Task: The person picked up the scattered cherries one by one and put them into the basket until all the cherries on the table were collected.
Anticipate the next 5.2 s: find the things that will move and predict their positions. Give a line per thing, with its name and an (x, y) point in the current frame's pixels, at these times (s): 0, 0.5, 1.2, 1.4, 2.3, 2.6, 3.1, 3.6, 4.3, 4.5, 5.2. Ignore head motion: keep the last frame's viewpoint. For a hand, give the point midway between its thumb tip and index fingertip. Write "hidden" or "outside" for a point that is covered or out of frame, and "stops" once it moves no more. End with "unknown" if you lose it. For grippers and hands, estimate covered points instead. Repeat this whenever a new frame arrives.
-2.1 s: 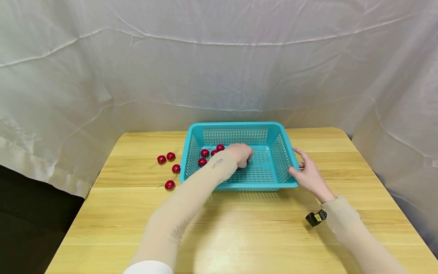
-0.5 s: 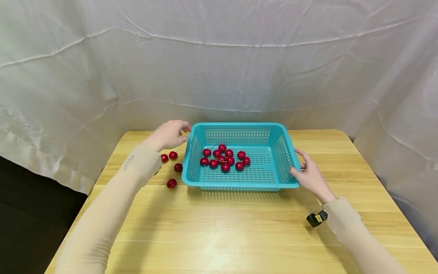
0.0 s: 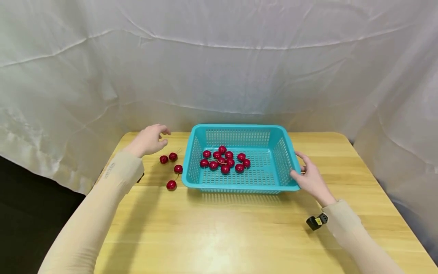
red cherry: (164, 159) (164, 159) (164, 159) (164, 159) (166, 161) (164, 164) (165, 166) (162, 165) (159, 153) (160, 147) (174, 130)
left hand: (170, 137) (164, 150) (163, 159) (164, 160) (170, 164) (168, 169) (168, 171) (164, 171) (161, 159) (162, 153) (177, 135)

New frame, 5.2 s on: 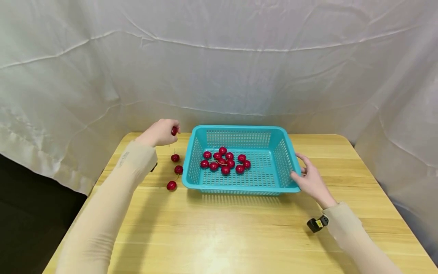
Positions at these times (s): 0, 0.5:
red cherry: (174, 131) (198, 123)
left hand: (178, 136) (200, 129)

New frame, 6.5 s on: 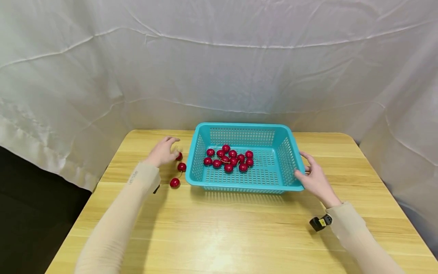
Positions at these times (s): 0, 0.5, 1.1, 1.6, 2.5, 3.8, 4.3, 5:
red cherry: (179, 157) (179, 157) (179, 157) (172, 159) (168, 162) (166, 149) (176, 135) (204, 124)
left hand: (180, 145) (185, 152) (184, 158) (177, 161) (170, 167) (168, 154) (178, 139) (205, 130)

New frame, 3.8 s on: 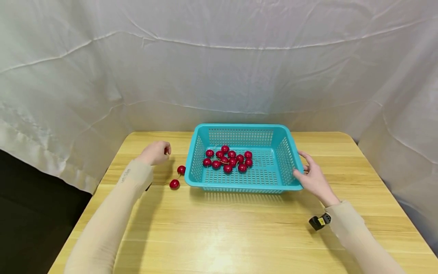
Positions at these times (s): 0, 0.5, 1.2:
red cherry: (166, 151) (175, 136) (203, 126)
left hand: (167, 156) (177, 141) (204, 131)

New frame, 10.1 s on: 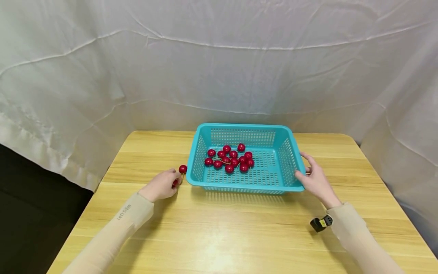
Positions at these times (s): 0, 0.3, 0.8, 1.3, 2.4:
red cherry: (174, 184) (171, 180) (169, 164) (180, 144) (227, 132)
left hand: (176, 186) (173, 182) (172, 167) (184, 147) (231, 137)

